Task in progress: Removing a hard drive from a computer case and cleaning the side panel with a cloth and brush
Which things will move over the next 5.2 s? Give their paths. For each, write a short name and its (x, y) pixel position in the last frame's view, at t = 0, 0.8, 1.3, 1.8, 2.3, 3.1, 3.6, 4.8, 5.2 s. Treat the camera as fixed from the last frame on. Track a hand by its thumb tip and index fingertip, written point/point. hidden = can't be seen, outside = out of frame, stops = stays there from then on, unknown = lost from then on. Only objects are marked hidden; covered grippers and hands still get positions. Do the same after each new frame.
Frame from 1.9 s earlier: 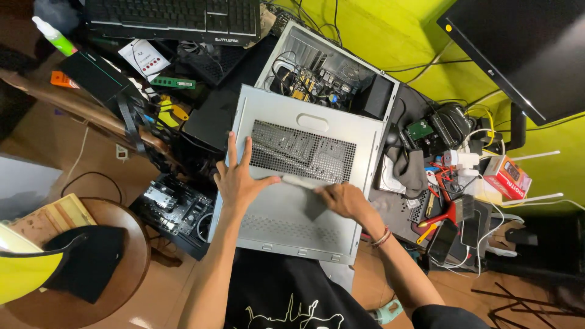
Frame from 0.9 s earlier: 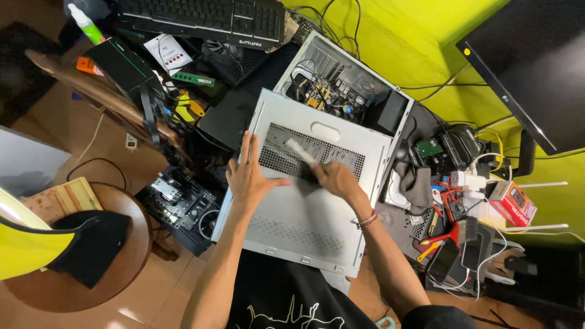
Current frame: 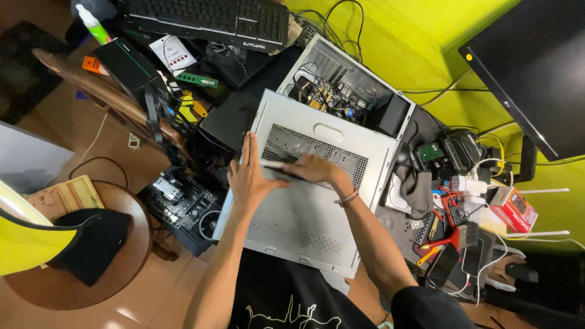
computer case side panel: (307, 182) (305, 183) (258, 136) (281, 148) (297, 155) (298, 159) (304, 152) stops
white cleaning brush: (278, 166) (385, 155) (392, 121) hidden hidden hidden (404, 159) (308, 211) (304, 211)
left hand: (291, 183)/(252, 134) (285, 175)/(235, 137) (225, 126)/(185, 115) (331, 199)/(314, 215) (240, 204)/(263, 175) (293, 211)/(281, 155) (291, 208)/(281, 155) (288, 223)/(277, 152) (288, 225)/(276, 151)
right hand: (283, 166)/(303, 181) (370, 175)/(377, 183) (380, 131)/(374, 149) (393, 146)/(382, 145) (368, 189)/(364, 175) (361, 182)/(363, 169) (390, 166)/(382, 174) (325, 215)/(326, 212) (319, 214)/(323, 217)

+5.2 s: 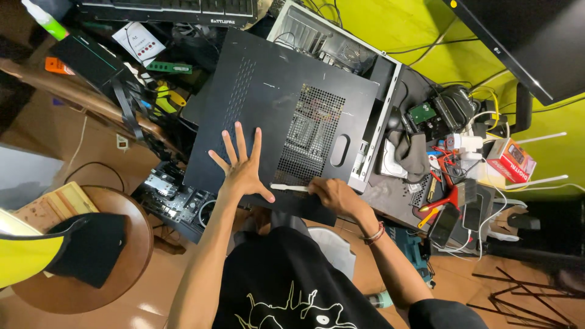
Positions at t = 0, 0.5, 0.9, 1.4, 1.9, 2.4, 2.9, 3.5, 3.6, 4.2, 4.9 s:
computer case side panel: (282, 126) (283, 125) (282, 124) (281, 125) (280, 127) (281, 126) (282, 131) (279, 133) (278, 134) (275, 137) (273, 143)
white cleaning brush: (292, 188) (317, 192) (301, 185) (296, 165) (300, 190) (334, 173) (320, 207) (337, 153) (335, 146) (298, 163) (301, 153)
left hand: (279, 204)/(256, 130) (278, 201)/(259, 130) (276, 200)/(258, 128) (278, 200)/(258, 128) (282, 198)/(267, 133) (283, 199)/(269, 134) (288, 206)/(276, 138) (289, 205)/(276, 138) (291, 198)/(276, 137) (292, 202)/(271, 133) (300, 189)/(273, 135)
right hand: (309, 189)/(313, 191) (335, 192)/(335, 194) (319, 185)/(319, 187) (314, 169)/(312, 172) (315, 189)/(317, 192) (351, 181)/(352, 187) (337, 205)/(337, 210) (355, 164)/(353, 168) (350, 162)/(348, 166) (320, 167)/(318, 172) (317, 160)/(321, 160)

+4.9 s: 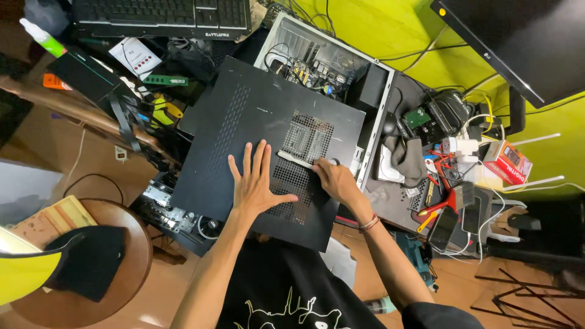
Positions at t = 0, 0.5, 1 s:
white cleaning brush: (298, 162) (295, 170) (316, 135)
left hand: (297, 199)/(269, 146) (306, 185)/(278, 141) (304, 190)/(281, 134)
right hand: (314, 169)/(318, 168) (314, 179)/(315, 178) (332, 149)/(332, 151)

